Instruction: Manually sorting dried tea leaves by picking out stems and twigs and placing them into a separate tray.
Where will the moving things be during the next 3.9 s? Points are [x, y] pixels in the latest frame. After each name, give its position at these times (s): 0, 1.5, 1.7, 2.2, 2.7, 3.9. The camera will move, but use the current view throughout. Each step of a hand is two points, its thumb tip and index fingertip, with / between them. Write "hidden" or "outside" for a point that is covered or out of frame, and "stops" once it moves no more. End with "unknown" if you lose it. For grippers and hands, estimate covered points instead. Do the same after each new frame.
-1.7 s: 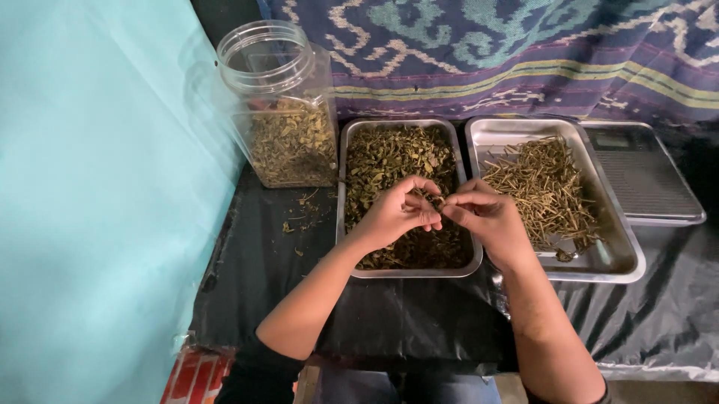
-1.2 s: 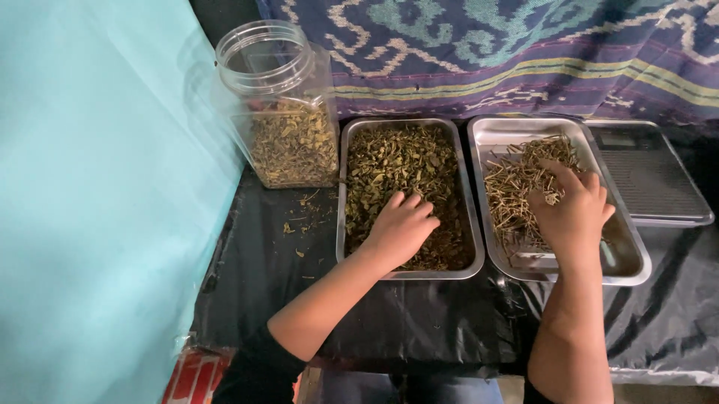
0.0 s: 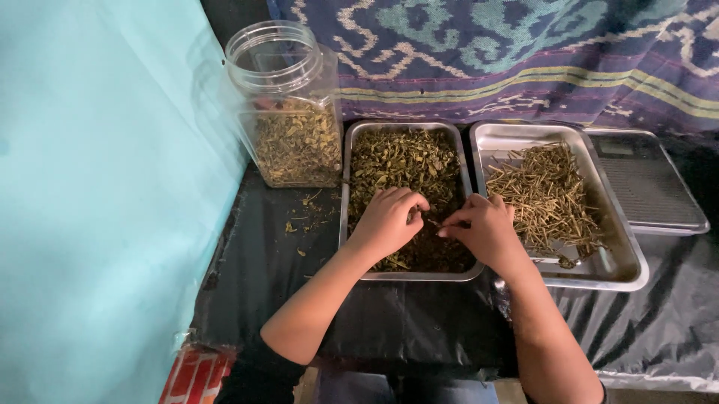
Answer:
left hand: [420, 214]/[422, 213] [414, 222]/[417, 227] [408, 215]/[407, 215] [401, 204]/[413, 206] [402, 212]/[413, 224] [417, 228]/[418, 230]
right hand: [445, 231]/[447, 229] [464, 233]/[464, 224] [449, 242]/[447, 232] [432, 258]/[438, 236] [427, 247]/[431, 237] [449, 224]/[453, 219]

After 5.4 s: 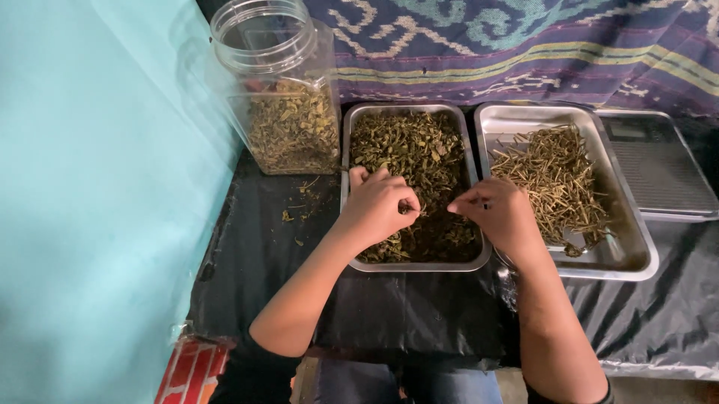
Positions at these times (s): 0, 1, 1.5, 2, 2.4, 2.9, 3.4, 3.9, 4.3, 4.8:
short tea stem with leaf: hidden hidden [432, 223] [439, 210] [440, 211] hidden hidden hidden hidden hidden
left hand: [413, 208]/[407, 214] [410, 212]/[402, 215] [416, 210]/[410, 212] [440, 217]/[432, 219] [437, 215]/[430, 214] [415, 198]/[422, 192] [408, 192]/[415, 193] [412, 208]/[417, 204] [410, 211]/[411, 204] [411, 205]/[415, 199]
right hand: [453, 206]/[459, 205] [440, 238]/[453, 234] [441, 224]/[442, 223] [445, 206]/[446, 205] [439, 207]/[444, 200] [524, 182]/[524, 167] [432, 230]/[436, 221] [452, 227]/[458, 221] [427, 224]/[432, 217] [425, 225]/[432, 217]

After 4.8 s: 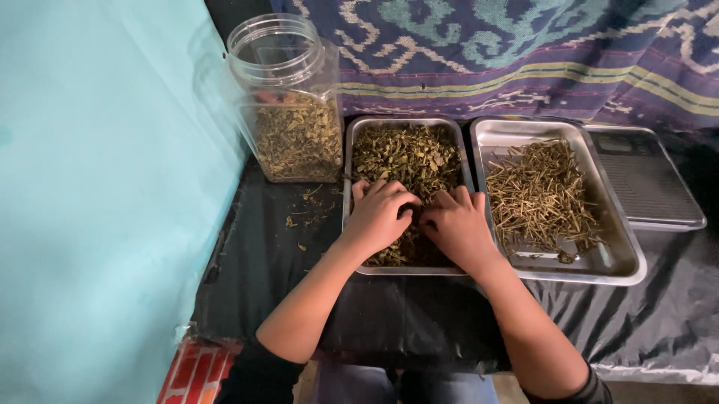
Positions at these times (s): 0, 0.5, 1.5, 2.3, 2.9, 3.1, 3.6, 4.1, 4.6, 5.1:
left hand: [410, 211]/[413, 205] [412, 201]/[420, 196] [409, 200]/[416, 198] [410, 202]/[417, 199] [417, 224]/[423, 219] [415, 221]/[414, 220] [415, 219]/[412, 219] [410, 205]/[415, 197] [409, 203]/[414, 204] [399, 196]/[406, 196]
right hand: [423, 231]/[430, 224] [490, 185]/[492, 184] [443, 227]/[451, 222] [462, 209]/[462, 206] [504, 198]/[505, 182] [435, 233]/[437, 226] [433, 236]/[435, 228] [450, 212]/[449, 206] [447, 233]/[444, 225] [435, 220]/[439, 209]

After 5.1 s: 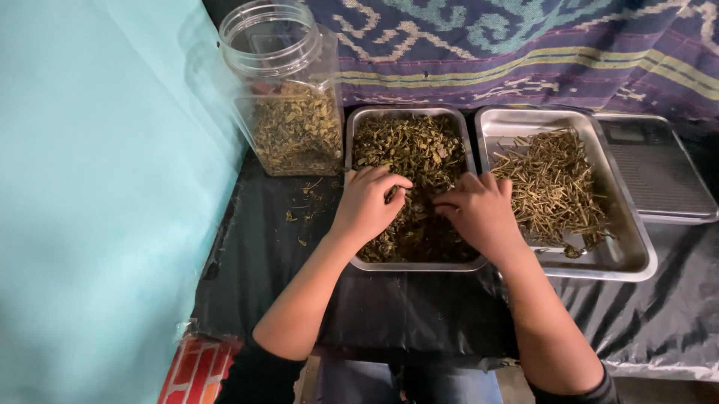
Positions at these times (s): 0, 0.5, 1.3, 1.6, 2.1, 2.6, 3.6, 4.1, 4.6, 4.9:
left hand: [402, 188]/[408, 188] [407, 220]/[402, 218] [398, 192]/[395, 190] [398, 194]/[395, 190] [399, 192]/[392, 189] [400, 197]/[399, 192] [391, 186]/[392, 188] [382, 186]/[386, 191] [366, 200]/[373, 201] [399, 211]/[406, 214]
right hand: [439, 213]/[443, 202] [452, 201]/[445, 192] [424, 231]/[419, 220] [433, 218]/[433, 207] [418, 229]/[420, 215] [442, 208]/[445, 203] [426, 222]/[429, 215] [434, 215]/[436, 211] [444, 204]/[439, 191] [441, 204]/[434, 194]

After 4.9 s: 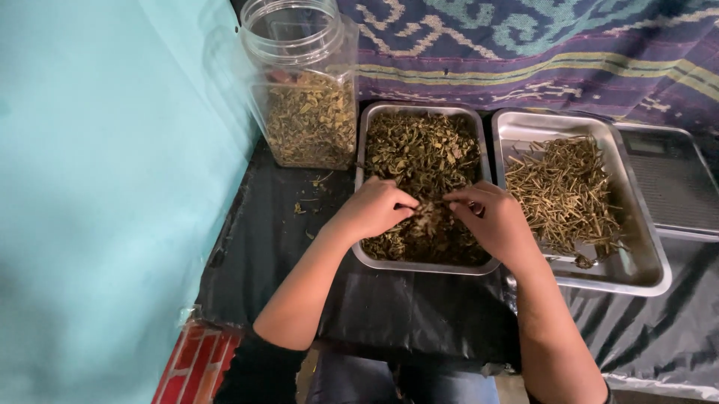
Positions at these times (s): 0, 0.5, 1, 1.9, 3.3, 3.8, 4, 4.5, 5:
left hand: [410, 209]/[417, 212] [378, 174]/[403, 181] [381, 202]/[391, 202] [400, 218]/[396, 220] [397, 212]/[399, 216] [399, 230]/[397, 228] [396, 214]/[381, 223] [385, 201]/[397, 197] [396, 203]/[397, 196]
right hand: [454, 204]/[447, 194] [396, 247]/[396, 229] [445, 214]/[444, 202] [451, 197]/[447, 183] [451, 206]/[452, 202] [527, 190]/[529, 169] [465, 195]/[461, 189] [437, 240]/[439, 242] [444, 228]/[444, 233]

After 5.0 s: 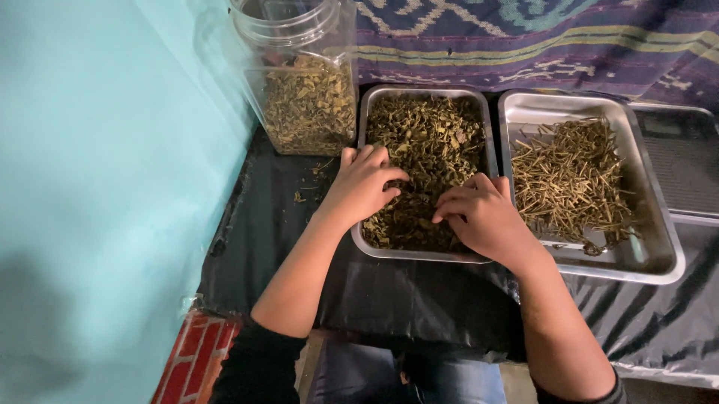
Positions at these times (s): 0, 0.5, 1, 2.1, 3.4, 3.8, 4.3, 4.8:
left hand: [398, 191]/[399, 184] [410, 175]/[404, 174] [383, 164]/[389, 165] [421, 196]/[418, 196] [426, 200]/[437, 185] [451, 137]/[457, 129] [460, 128]/[453, 133] [477, 130]/[467, 129]
right hand: [447, 216]/[447, 221] [441, 208]/[438, 197] [447, 197]/[453, 168] [428, 196]/[429, 191] [525, 173]/[524, 150] [517, 167]/[516, 153] [519, 165]/[519, 153] [504, 164]/[499, 153]

